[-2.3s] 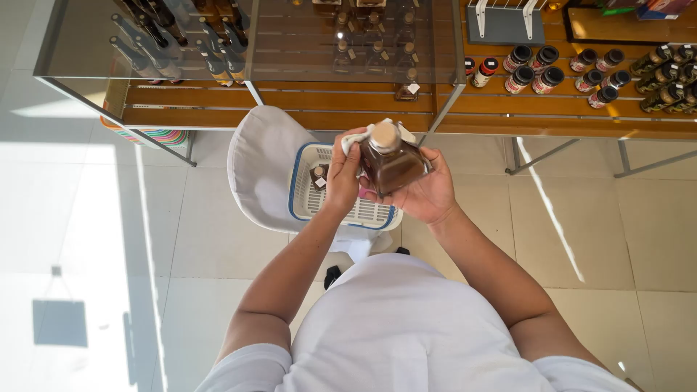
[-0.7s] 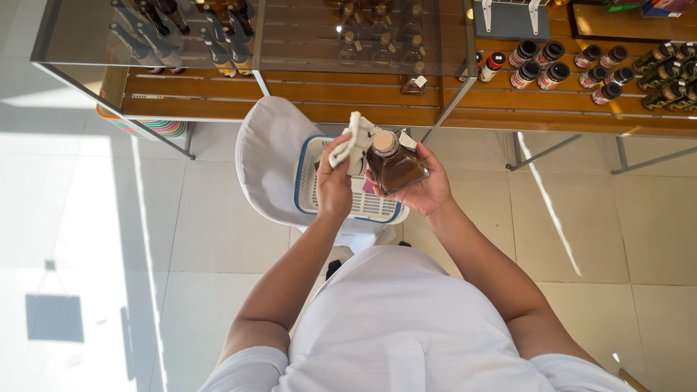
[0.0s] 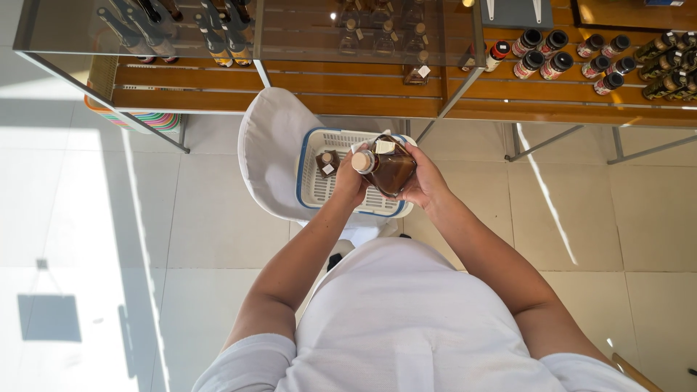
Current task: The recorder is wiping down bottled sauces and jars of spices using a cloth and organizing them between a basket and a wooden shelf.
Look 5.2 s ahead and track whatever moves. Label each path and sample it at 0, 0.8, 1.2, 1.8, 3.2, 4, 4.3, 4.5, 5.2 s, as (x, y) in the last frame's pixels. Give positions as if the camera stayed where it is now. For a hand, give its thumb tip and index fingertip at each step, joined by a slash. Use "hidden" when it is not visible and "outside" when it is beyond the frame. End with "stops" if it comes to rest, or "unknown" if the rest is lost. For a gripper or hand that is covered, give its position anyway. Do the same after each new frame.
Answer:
square brown sauce bottle with tan cap: (387, 167) (383, 177) (391, 175) (423, 167) (370, 118) (337, 88) (351, 61) (355, 58) (351, 51)
white wiping cloth: (360, 147) (376, 154) (382, 148) hidden (360, 157) (328, 101) (336, 84) (341, 81) (336, 73)
left hand: (363, 144)/(368, 146) (360, 146)/(380, 162) (363, 145)/(384, 158) (379, 141)/(399, 155) (346, 105)/(365, 118) (332, 97)/(334, 98) (341, 82)/(340, 84) (344, 77)/(343, 79) (337, 72)/(338, 74)
right hand: (409, 137)/(392, 154) (404, 146)/(394, 138) (393, 169)/(384, 148) (420, 164)/(416, 143) (370, 143)/(395, 102) (343, 129)/(362, 95) (351, 100)/(366, 73) (353, 93)/(366, 70) (348, 84)/(357, 61)

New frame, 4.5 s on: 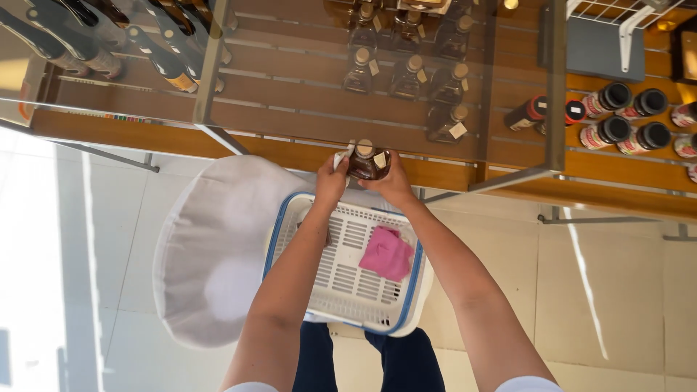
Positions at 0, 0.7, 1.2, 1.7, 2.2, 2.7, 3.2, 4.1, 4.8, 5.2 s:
square brown sauce bottle with tan cap: (368, 161) (363, 137) (360, 137) (351, 131) stops
square brown sauce bottle with tan cap: (296, 223) (296, 223) (296, 223) (296, 223) (296, 223) (323, 205) (325, 227) (321, 265) (360, 303) (388, 319)
white wiping cloth: (342, 159) (337, 139) (340, 140) (334, 178) (282, 212) (286, 231) (283, 231) (308, 253) (304, 341) (405, 353)
left hand: (346, 157)/(345, 154) (340, 140)/(339, 138) (341, 140)/(336, 139) (326, 173)/(324, 167) (282, 220)/(273, 207) (284, 237)/(279, 224) (287, 235)/(287, 214) (275, 256)/(302, 260) (306, 355)/(314, 332) (405, 374)/(401, 341)
right hand: (356, 186)/(380, 150) (351, 159)/(370, 124) (351, 156)/(372, 121) (357, 181)/(384, 155) (337, 223)/(343, 202) (318, 218)/(318, 203) (310, 240)/(321, 224) (281, 378)/(294, 354) outside/(368, 360) outside/(423, 379)

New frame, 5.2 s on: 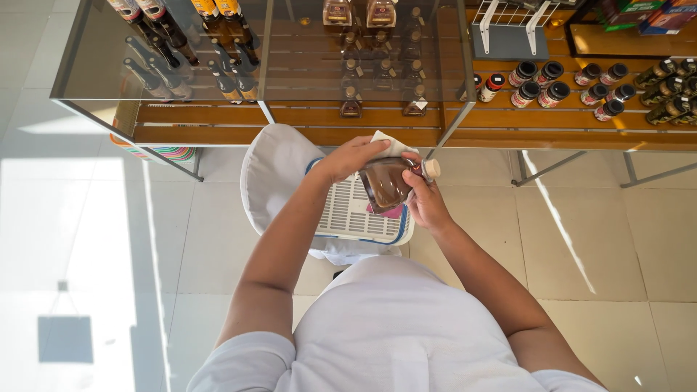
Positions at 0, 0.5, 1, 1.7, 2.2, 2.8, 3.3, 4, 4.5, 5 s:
square brown sauce bottle with tan cap: (392, 181) (401, 172) (398, 157) (392, 160) (395, 163) (399, 163) (393, 164) (408, 159) (412, 155) (400, 156)
white wiping cloth: (392, 145) (387, 146) (382, 129) (378, 135) (379, 136) (377, 138) (372, 137) (364, 137) (371, 162) (355, 138)
left hand: (391, 145)/(392, 150) (364, 145)/(394, 153) (354, 131)/(390, 138) (353, 137)/(385, 147) (355, 140)/(388, 150) (353, 140)/(386, 150) (346, 134)/(385, 149) (366, 145)/(369, 129) (375, 180)/(376, 155) (356, 143)/(359, 131)
right hand: (403, 170)/(403, 151) (399, 167)/(403, 150) (393, 186)/(421, 161) (402, 179)/(410, 161) (423, 150)/(423, 142) (408, 166)/(414, 151) (418, 164)/(418, 130) (395, 186)/(417, 142) (391, 179)/(414, 142) (442, 138)/(420, 138)

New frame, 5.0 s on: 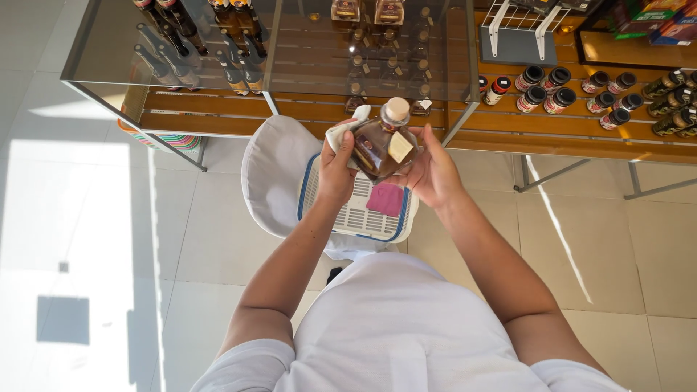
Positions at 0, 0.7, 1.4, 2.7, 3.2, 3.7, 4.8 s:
square brown sauce bottle with tan cap: (384, 144) (394, 163) (388, 153) (402, 167) (407, 153) (396, 161) (390, 179)
white wiping cloth: (345, 128) (348, 121) (354, 146) (376, 155) (390, 174) (363, 160) (381, 146)
left hand: (345, 133)/(349, 121) (349, 135)/(352, 116) (358, 157)/(358, 138) (370, 167)/(377, 153) (406, 194)/(412, 174) (354, 162)/(357, 143) (376, 146)/(387, 136)
right hand: (432, 128)/(411, 129) (420, 139)/(384, 152) (424, 133)/(395, 132) (430, 142)/(401, 158) (434, 144)/(407, 150) (430, 141)/(400, 148) (422, 142)/(396, 161)

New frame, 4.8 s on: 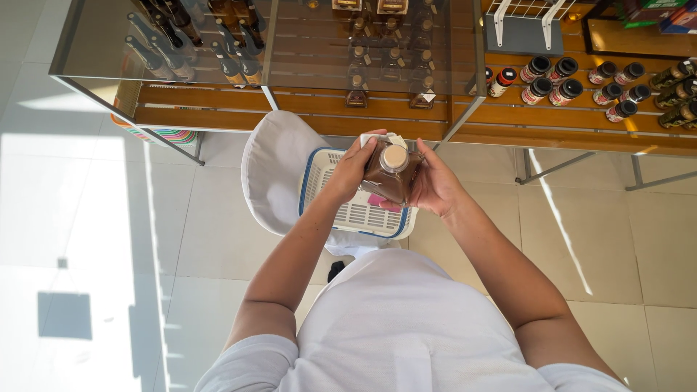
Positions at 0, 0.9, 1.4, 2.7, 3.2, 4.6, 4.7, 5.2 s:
square brown sauce bottle with tan cap: (390, 172) (390, 159) (369, 161) (406, 162) (427, 117) (379, 78) stops
white wiping cloth: (381, 139) (358, 153) (342, 138) (375, 149) (410, 155) (372, 100) stops
left hand: (377, 139)/(388, 129) (351, 153)/(353, 138) (338, 138)/(345, 127) (387, 144)/(389, 140) (404, 116)/(400, 125) (369, 89)/(367, 88) (368, 88)/(366, 86) (366, 98)/(362, 93)
right hand: (423, 135)/(396, 154) (421, 140)/(397, 146) (399, 157)/(391, 147) (399, 196)/(422, 150) (422, 153)/(428, 113) (376, 102)/(389, 77) (376, 102)/(388, 77) (375, 104)/(384, 82)

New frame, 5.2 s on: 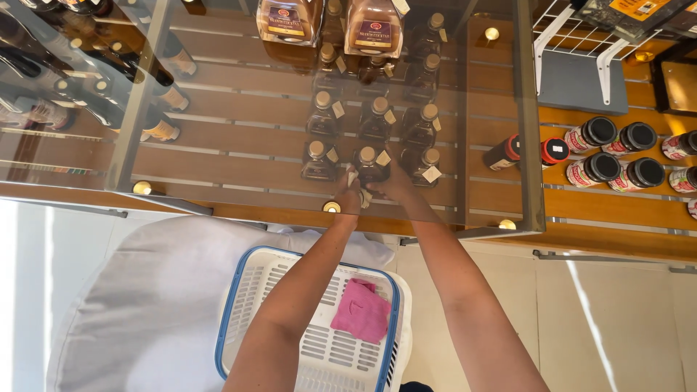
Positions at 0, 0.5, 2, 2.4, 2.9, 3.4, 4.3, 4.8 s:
square brown sauce bottle with tan cap: (372, 164) (374, 171) (383, 193) stops
white wiping cloth: (357, 185) (358, 193) outside outside outside outside outside outside
left hand: (354, 177)/(350, 165) (353, 183)/(350, 171) outside outside outside outside outside (120, 305)/(125, 265)
right hand: (364, 187)/(385, 152) (367, 188)/(389, 170) outside/(344, 375) outside outside outside outside outside/(157, 374)

